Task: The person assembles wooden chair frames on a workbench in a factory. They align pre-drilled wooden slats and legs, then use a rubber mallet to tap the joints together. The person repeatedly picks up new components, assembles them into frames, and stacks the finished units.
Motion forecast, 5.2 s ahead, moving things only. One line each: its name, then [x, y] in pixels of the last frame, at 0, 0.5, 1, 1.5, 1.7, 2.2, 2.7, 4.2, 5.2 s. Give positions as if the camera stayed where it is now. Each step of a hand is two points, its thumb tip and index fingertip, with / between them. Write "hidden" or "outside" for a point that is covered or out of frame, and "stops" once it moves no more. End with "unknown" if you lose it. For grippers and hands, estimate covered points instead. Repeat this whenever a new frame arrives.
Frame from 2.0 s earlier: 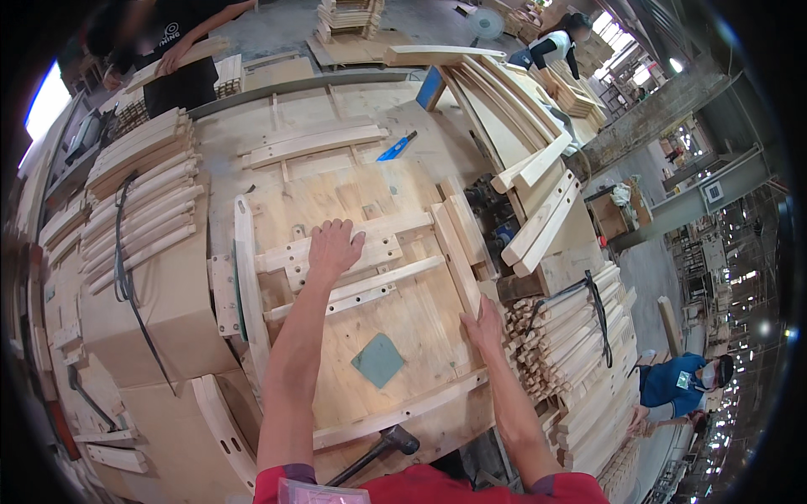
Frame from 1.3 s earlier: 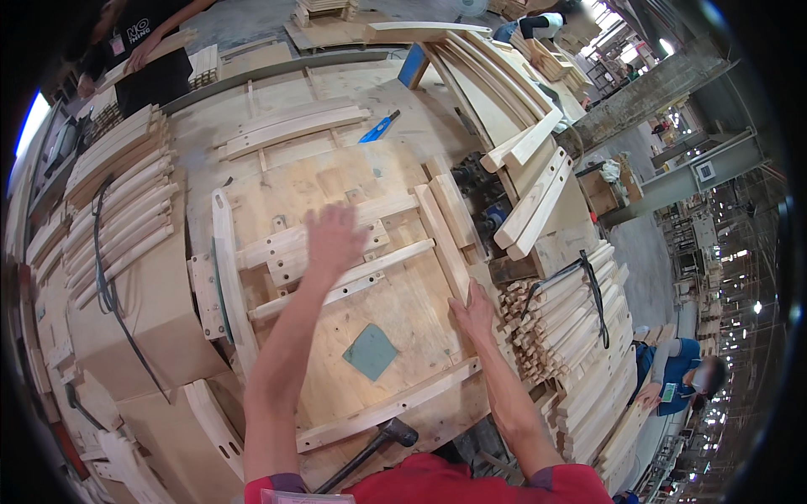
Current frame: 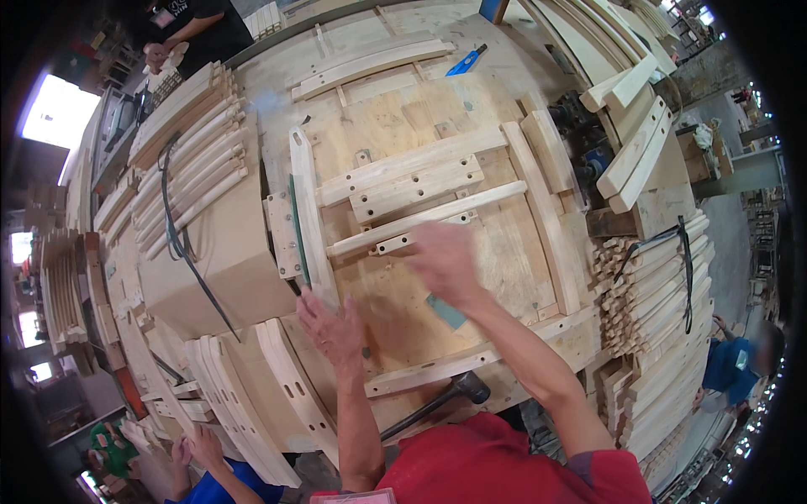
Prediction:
black rubber mallet: [448, 397] [448, 397] [448, 397] [448, 397] [448, 397] [448, 397] [448, 398] [318, 118] [429, 377]
curved mortised wooden leg: [546, 214] [546, 214] [546, 214] [546, 214] [546, 214] [530, 209] stops
left hand: [349, 294]/[309, 283] [341, 308]/[313, 296] [341, 308]/[313, 299] [340, 310]/[313, 299] [337, 311]/[309, 300] [337, 308]/[308, 298] [418, 385]/[402, 367] [320, 173]/[315, 181] [425, 405]/[413, 404]
right hand: [419, 257]/[420, 234] [349, 255]/[342, 244] [348, 257]/[339, 247] [340, 258]/[336, 252] [361, 264]/[356, 254] [527, 253]/[551, 235] [427, 208]/[441, 150] [388, 213]/[384, 154] [444, 219]/[466, 172]

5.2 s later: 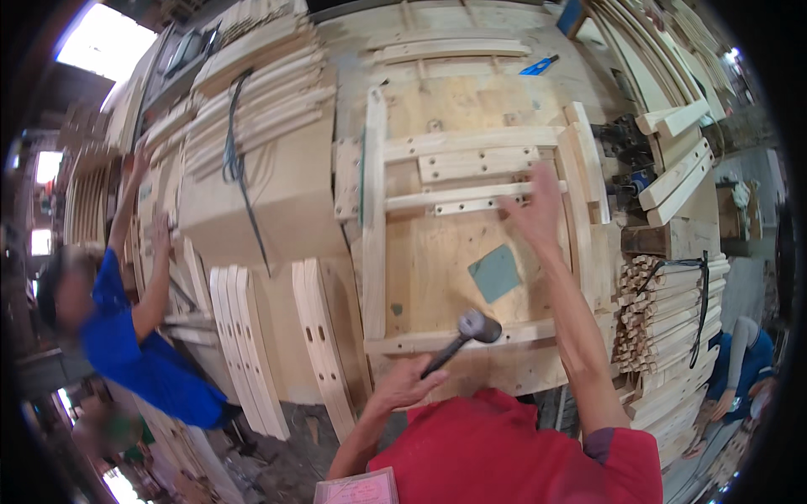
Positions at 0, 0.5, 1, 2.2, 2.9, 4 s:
black rubber mallet: [458, 343] [463, 370] stops
curved mortised wooden leg: [375, 214] [394, 187] [393, 107] outside stops
curved mortised wooden leg: [577, 214] [596, 215] [679, 231] [703, 130] stops
wide drilled wooden slat: [472, 140] [472, 140] [564, 59] [716, 76] stops
narrow wooden slat: [473, 193] [473, 193] [557, 131] [700, 76] stops
curved mortised wooden leg: [323, 343] [323, 343] [323, 343] [342, 296] [316, 328] [393, 209]
curved mortised wooden leg: [683, 190] [683, 190] [683, 190] [683, 190] [669, 194] [592, 209]
left hand: [447, 369]/[434, 368] [387, 287]/[353, 273] [396, 225]/[366, 197] [343, 375]/[322, 373] [349, 396]/[332, 374] [391, 258]/[360, 230]
right hand: [505, 200]/[533, 163] [561, 256]/[577, 240] [656, 295]/[652, 267] [707, 172]/[704, 174] [634, 240]/[651, 227] [652, 287]/[665, 290]

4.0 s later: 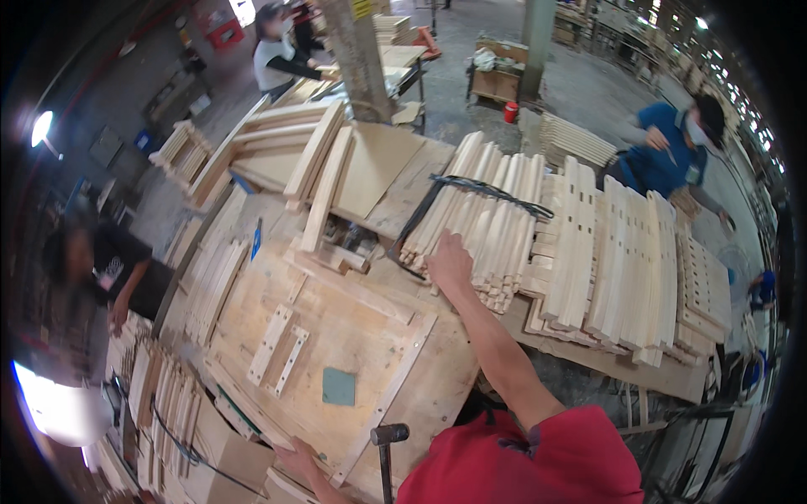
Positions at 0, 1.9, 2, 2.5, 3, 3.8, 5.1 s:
curved mortised wooden leg: [258, 416] [241, 410] [241, 403] [238, 408] [239, 410] [243, 401] [238, 405]
narrow wooden slat: [462, 220] [282, 356] [285, 350] [286, 358] [276, 364] [278, 358] [278, 358]
wide drilled wooden slat: [223, 292] [223, 292] [223, 292] [223, 292] [223, 292] [216, 298] [252, 333]
left hand: [291, 438]/[267, 439] [302, 441]/[280, 446] [303, 438]/[281, 443] [305, 440]/[284, 445] [308, 445]/[285, 451] [316, 447]/[293, 455] [310, 444]/[286, 449]
right hand: [429, 256]/[443, 240] [285, 390]/[277, 383] [284, 395]/[277, 389] [285, 400]/[272, 397] [270, 399]/[259, 399] [232, 287]/[224, 283] [265, 343]/[259, 339]

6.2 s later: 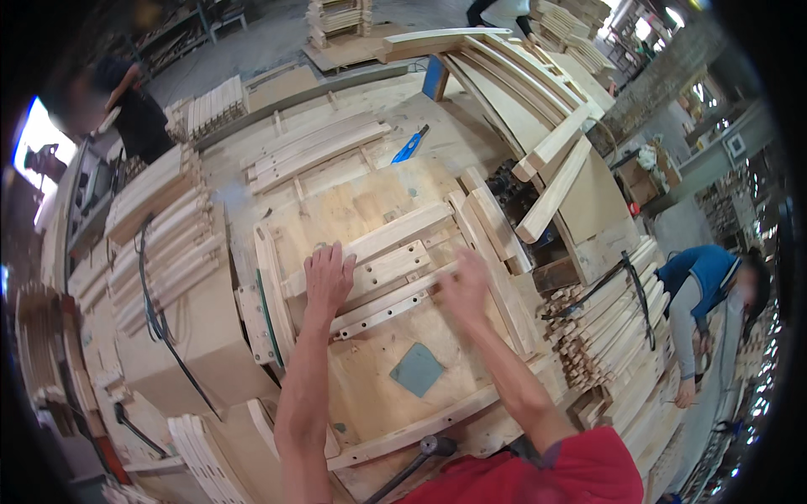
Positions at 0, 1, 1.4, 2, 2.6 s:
left hand: [349, 258]/[336, 243] [361, 253]/[352, 248] [409, 257]/[395, 241] [467, 274]/[461, 262] [462, 278]/[450, 263]
right hand: [435, 278]/[449, 252] [516, 334]/[529, 311] [515, 333]/[528, 310] [520, 334]/[534, 308] [509, 338]/[524, 314]

